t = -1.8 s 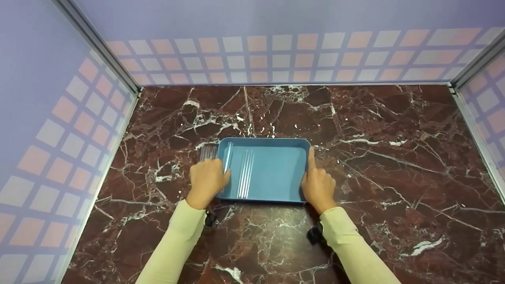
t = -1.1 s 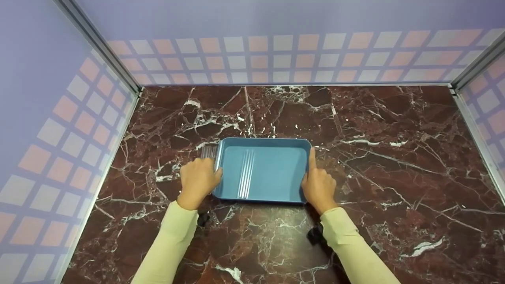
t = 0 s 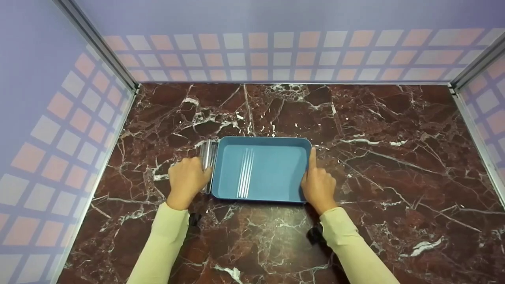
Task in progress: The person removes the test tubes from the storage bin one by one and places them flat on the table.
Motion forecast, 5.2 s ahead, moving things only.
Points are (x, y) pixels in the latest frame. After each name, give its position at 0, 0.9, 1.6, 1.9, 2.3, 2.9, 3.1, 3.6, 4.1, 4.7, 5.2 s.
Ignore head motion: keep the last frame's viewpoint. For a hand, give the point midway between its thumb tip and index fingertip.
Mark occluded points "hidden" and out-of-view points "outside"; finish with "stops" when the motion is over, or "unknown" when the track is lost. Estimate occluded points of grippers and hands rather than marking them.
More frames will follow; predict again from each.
clear test tube: (206, 166) (200, 166) (196, 167) (195, 166) (195, 166) (191, 167) stops
left hand: (202, 168) (196, 169) (193, 168) (192, 168) (190, 168) (191, 167) (194, 168) (203, 166) (212, 164) (222, 168) (227, 169)

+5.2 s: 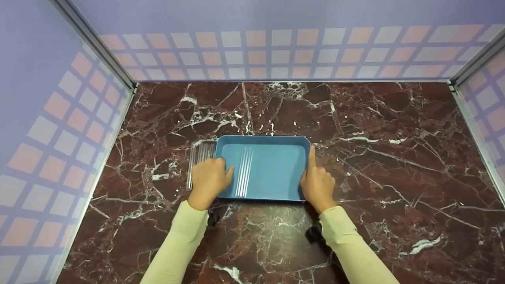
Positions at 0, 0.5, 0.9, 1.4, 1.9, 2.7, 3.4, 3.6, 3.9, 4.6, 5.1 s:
clear test tube: (241, 172) (241, 172) (241, 172) (241, 172) (243, 171) (240, 171) (228, 164) (223, 162) (218, 161) (206, 161) (199, 162)
left hand: (225, 168) (231, 170) (234, 173) (239, 174) (241, 175) (237, 172) (224, 168) (220, 166) (214, 165) (203, 164) (196, 164)

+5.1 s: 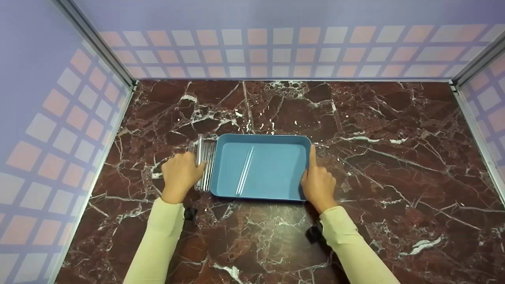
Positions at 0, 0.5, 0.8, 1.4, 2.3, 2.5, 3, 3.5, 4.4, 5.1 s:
clear test tube: (199, 161) (190, 164) stops
left hand: (197, 163) (192, 164) (191, 164) (191, 164) (199, 162) (204, 161) (217, 164) (228, 167) (237, 172) (239, 174)

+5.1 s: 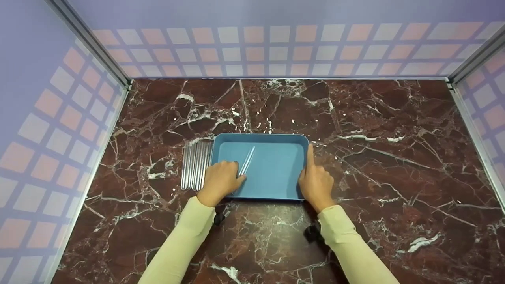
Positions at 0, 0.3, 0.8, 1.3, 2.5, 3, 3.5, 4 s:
clear test tube: (244, 168) (244, 168) (240, 166) (231, 162) (205, 160) (188, 159) (179, 162) (178, 165)
left hand: (237, 173) (237, 173) (232, 173) (224, 170) (198, 166) (184, 166) (175, 168) (174, 169)

